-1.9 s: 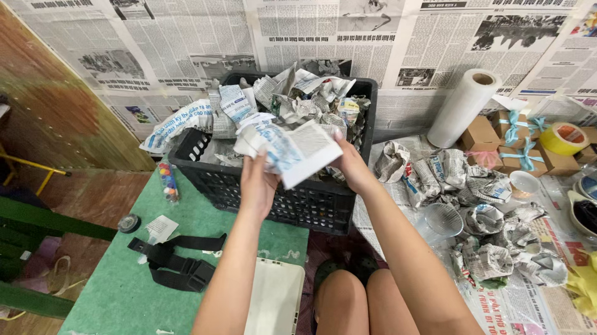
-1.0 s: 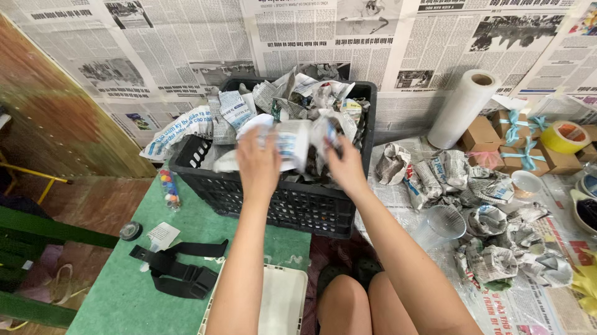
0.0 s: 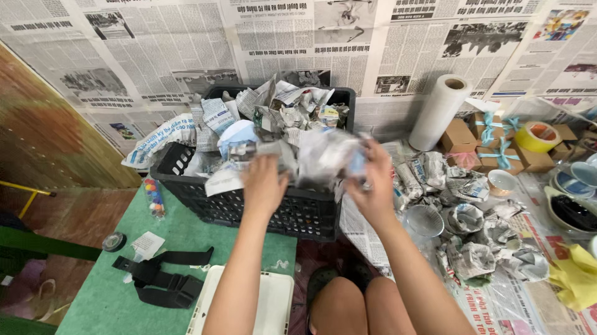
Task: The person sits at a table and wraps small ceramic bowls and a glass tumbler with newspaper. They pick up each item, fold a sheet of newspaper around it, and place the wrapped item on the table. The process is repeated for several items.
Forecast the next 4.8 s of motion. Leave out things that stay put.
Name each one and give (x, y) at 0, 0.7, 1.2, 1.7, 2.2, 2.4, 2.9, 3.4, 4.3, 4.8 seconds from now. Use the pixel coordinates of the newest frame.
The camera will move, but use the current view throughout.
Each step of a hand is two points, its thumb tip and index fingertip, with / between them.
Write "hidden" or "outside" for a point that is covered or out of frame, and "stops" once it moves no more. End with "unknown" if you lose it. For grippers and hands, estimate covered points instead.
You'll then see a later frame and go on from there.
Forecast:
creased newspaper piece with blue print and white margin: (244, 169) (221, 171) (187, 171) stops
crumpled newspaper piece with red letter: (328, 156) (308, 131) (261, 133) (217, 146) stops
crumpled newspaper piece with colour photo: hidden (300, 166) (300, 140) (323, 120) (345, 109) (359, 112) (326, 124) (317, 117) (325, 123) (325, 123)
crumpled newspaper piece with blue lettering: hidden hidden hidden hidden (301, 139) (301, 139) (255, 141) (263, 136) (247, 124) (242, 116)
left hand: (287, 171)/(273, 154) (279, 167)/(260, 163) (295, 171)/(279, 129) (288, 162)/(266, 129) (289, 161)/(272, 130) (300, 164)/(278, 125) (243, 137)/(246, 136) (246, 140)/(240, 133) (283, 157)/(263, 142) (279, 159)/(273, 155)
right hand: (345, 176)/(352, 168) (322, 183)/(305, 148) (315, 142)/(316, 130) (330, 127)/(326, 128) (344, 120)/(338, 115) (355, 120)/(342, 117) (337, 140)/(325, 127) (318, 154)/(318, 132) (312, 173)/(314, 169) (306, 140)/(318, 126)

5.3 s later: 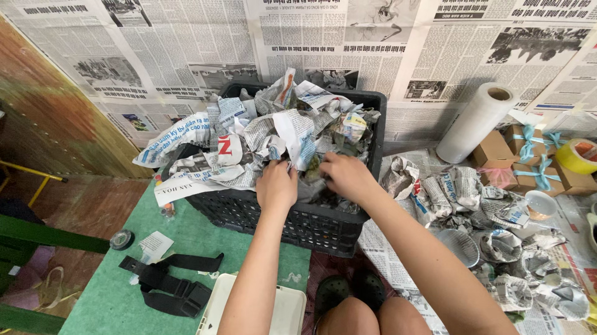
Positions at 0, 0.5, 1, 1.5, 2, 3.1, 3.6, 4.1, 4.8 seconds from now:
flat newspaper sheet with blue headline and drop logo: hidden (327, 148) (359, 111) (351, 151) (353, 241) outside outside outside outside
left hand: (294, 168)/(287, 165) (295, 165)/(283, 150) (291, 169)/(291, 154) (309, 184)/(322, 167) (304, 266)/(305, 273) (348, 312)/(361, 307) (323, 321)/(368, 323) outside/(352, 326) outside
right hand: (332, 184)/(324, 172) (368, 128)/(369, 119) (405, 120)/(400, 121) (391, 152)/(397, 158) (414, 236)/(405, 239) outside outside outside outside

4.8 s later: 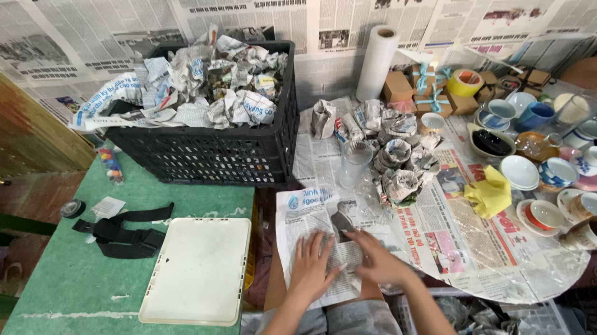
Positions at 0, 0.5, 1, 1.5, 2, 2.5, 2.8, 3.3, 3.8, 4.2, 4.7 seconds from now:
clear ribbed glass tumbler: (354, 164) (354, 163) (363, 181) (311, 238) (301, 250) (311, 254) (311, 264) (318, 271) (313, 266) (309, 257) hidden
flat newspaper sheet with blue headline and drop logo: (315, 244) (317, 241) (316, 241) (312, 254) (312, 254) (311, 249) (311, 248) (312, 241) (310, 236) (310, 246) (307, 234)
left hand: (342, 268)/(331, 237) (354, 275)/(335, 234) (355, 277)/(336, 231) (291, 245)/(285, 231) (297, 258)/(285, 232) (302, 259)/(285, 234) (302, 273)/(291, 245) (315, 304)/(300, 257) (311, 275)/(307, 247) (312, 260)/(305, 237) (309, 277)/(301, 233)
right hand: (357, 270)/(348, 230) (338, 175)/(369, 161) (348, 201)/(364, 171) (323, 263)/(314, 222) (310, 276)/(303, 236) (332, 310)/(322, 287) (339, 287)/(339, 279) (339, 284)/(346, 276) (327, 284)/(328, 263) (314, 278)/(316, 242) (317, 263)/(316, 231)

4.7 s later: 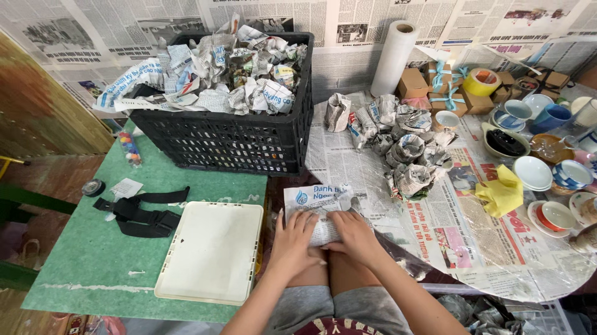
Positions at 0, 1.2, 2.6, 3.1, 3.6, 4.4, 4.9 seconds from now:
left hand: (320, 259)/(314, 217) (316, 246)/(311, 211) (312, 238)/(317, 205) (317, 252)/(316, 218) (314, 259)/(314, 226) (316, 251)/(315, 213) (317, 250)/(318, 216)
right hand: (329, 247)/(329, 216) (337, 201)/(340, 198) (334, 240)/(331, 205) (335, 250)/(331, 214) (326, 259)/(327, 223) (328, 252)/(325, 219) (328, 250)/(323, 212)

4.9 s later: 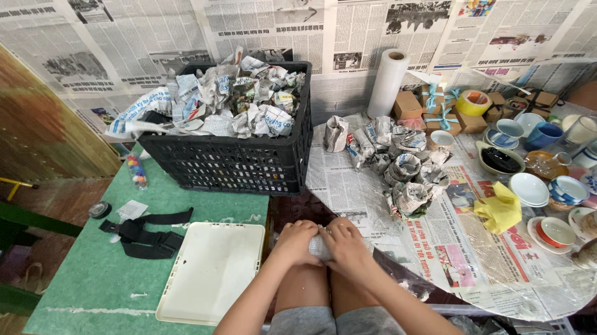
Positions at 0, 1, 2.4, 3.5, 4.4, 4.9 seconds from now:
flat newspaper sheet with blue headline and drop logo: (321, 245) (311, 229) (351, 227) (353, 235) (356, 228) (352, 235)
left hand: (318, 265)/(318, 231) (279, 231)/(261, 229) (366, 245)/(351, 243) (350, 238)/(339, 238) (375, 242)/(368, 230) (340, 220)/(333, 193)
right hand: (328, 265)/(323, 227) (322, 249)/(326, 216) (337, 243)/(339, 239) (331, 250)/(343, 228) (337, 245)/(340, 226) (331, 247)/(341, 223)

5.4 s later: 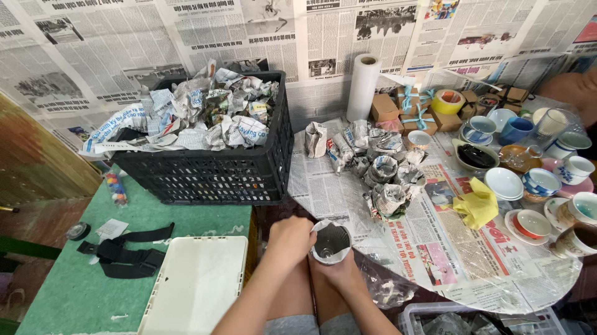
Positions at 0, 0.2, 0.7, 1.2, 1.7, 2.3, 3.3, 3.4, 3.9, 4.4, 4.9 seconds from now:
flat newspaper sheet with blue headline and drop logo: (330, 244) (323, 248) (325, 247) (327, 248) (326, 245) (325, 248) (327, 256) (330, 254) (323, 238) stops
left hand: (314, 235)/(307, 237) (318, 241)/(325, 218) (320, 229)/(328, 221) (325, 231)/(324, 223) (307, 238)/(303, 230) (319, 231)/(317, 227) (344, 242)/(341, 238) (342, 244)/(341, 237) (353, 273)/(361, 259) (341, 262)/(340, 248) (348, 267)/(346, 258)
right hand: (311, 257)/(322, 237) (309, 261)/(328, 234) (311, 259)/(326, 233) (311, 260)/(324, 236) (310, 261)/(325, 233) (310, 262)/(326, 234) (309, 263)/(326, 234) (310, 263)/(329, 232) (321, 256)/(332, 236) (323, 256)/(339, 235) (330, 257)/(331, 255)

